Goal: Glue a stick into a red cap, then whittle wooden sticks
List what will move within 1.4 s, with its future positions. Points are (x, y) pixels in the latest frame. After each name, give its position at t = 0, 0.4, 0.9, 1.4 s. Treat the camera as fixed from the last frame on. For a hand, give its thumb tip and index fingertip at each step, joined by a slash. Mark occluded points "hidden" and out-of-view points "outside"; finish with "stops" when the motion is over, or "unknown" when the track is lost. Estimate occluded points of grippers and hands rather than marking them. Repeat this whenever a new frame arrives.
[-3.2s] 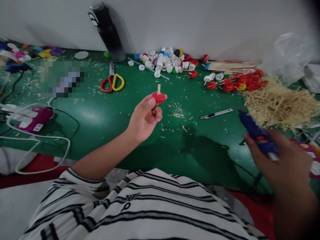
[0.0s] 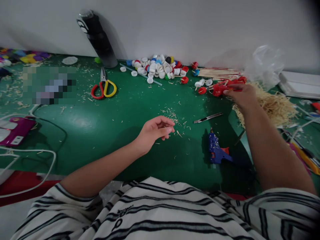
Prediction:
left hand: (175, 128)/(173, 125) (173, 127)/(172, 125) (164, 121)/(165, 121) (151, 113)/(155, 112)

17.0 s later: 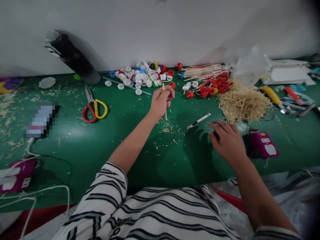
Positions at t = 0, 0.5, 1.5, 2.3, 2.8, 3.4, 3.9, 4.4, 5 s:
slim silver utility knife: (198, 121) (192, 118) (175, 117) (175, 121) (174, 121) (174, 122) (173, 122) (176, 122) (173, 120)
left hand: (170, 91)/(171, 96) (169, 90)/(169, 96) (165, 85)/(165, 92) (165, 82)/(165, 92) (168, 83)/(167, 93) (169, 84)/(167, 96) (173, 85)/(170, 98) (170, 81)/(166, 97) (180, 80)/(181, 99)
right hand: (211, 132)/(206, 123) (196, 119)/(193, 116) (179, 118)/(173, 117) (179, 122)/(174, 122) (180, 123)/(173, 121) (180, 124)/(174, 122) (180, 125)/(172, 121) (182, 124)/(177, 122) (181, 123)/(172, 118)

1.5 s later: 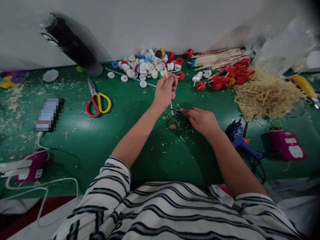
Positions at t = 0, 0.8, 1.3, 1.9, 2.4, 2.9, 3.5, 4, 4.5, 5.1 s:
thin wooden stick: (169, 92) (169, 92) (170, 90) (171, 92) (173, 91) (171, 92) (177, 91) (173, 91) stops
left hand: (174, 76)/(174, 84) (174, 72)/(174, 84) (178, 73)/(177, 86) (179, 74)/(176, 89) (184, 75)/(180, 91) (181, 70)/(174, 90) (194, 69)/(192, 92) (184, 64)/(189, 86) (185, 64)/(189, 87) (183, 63)/(187, 87)
right hand: (187, 114)/(180, 112) (187, 118)/(182, 118) (188, 120)/(181, 117) (189, 121)/(182, 118) (189, 121)/(180, 117) (191, 120)/(185, 118) (190, 120)/(180, 113) (193, 118)/(180, 111) (191, 118)/(180, 110) (191, 120)/(179, 114)

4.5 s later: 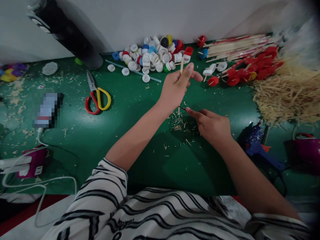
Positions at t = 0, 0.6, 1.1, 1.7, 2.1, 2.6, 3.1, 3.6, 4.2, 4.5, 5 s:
thin wooden stick: (181, 87) (179, 87) (179, 86) (183, 86) (183, 86) (183, 86) (186, 88) (188, 87) (187, 87) (187, 87) (191, 89)
slim silver utility knife: (188, 111) (187, 114) (189, 118) (193, 117) (187, 115) (188, 116) (190, 119) (193, 117) (189, 116) (189, 118) (198, 120)
left hand: (198, 51)/(201, 82) (195, 50)/(198, 82) (196, 53)/(197, 84) (205, 59)/(201, 91) (202, 57)/(203, 86) (201, 57)/(204, 86) (208, 70)/(206, 92) (205, 68)/(207, 86) (204, 67)/(205, 85) (201, 68)/(205, 85) (211, 76)/(207, 91)
right hand: (200, 118)/(186, 109) (198, 121)/(185, 113) (201, 124)/(186, 116) (207, 122)/(192, 116) (199, 120)/(185, 113) (198, 121)/(186, 114) (200, 123)/(188, 118) (205, 122)/(192, 116) (198, 120)/(187, 114) (199, 123)/(187, 117) (212, 123)/(197, 119)

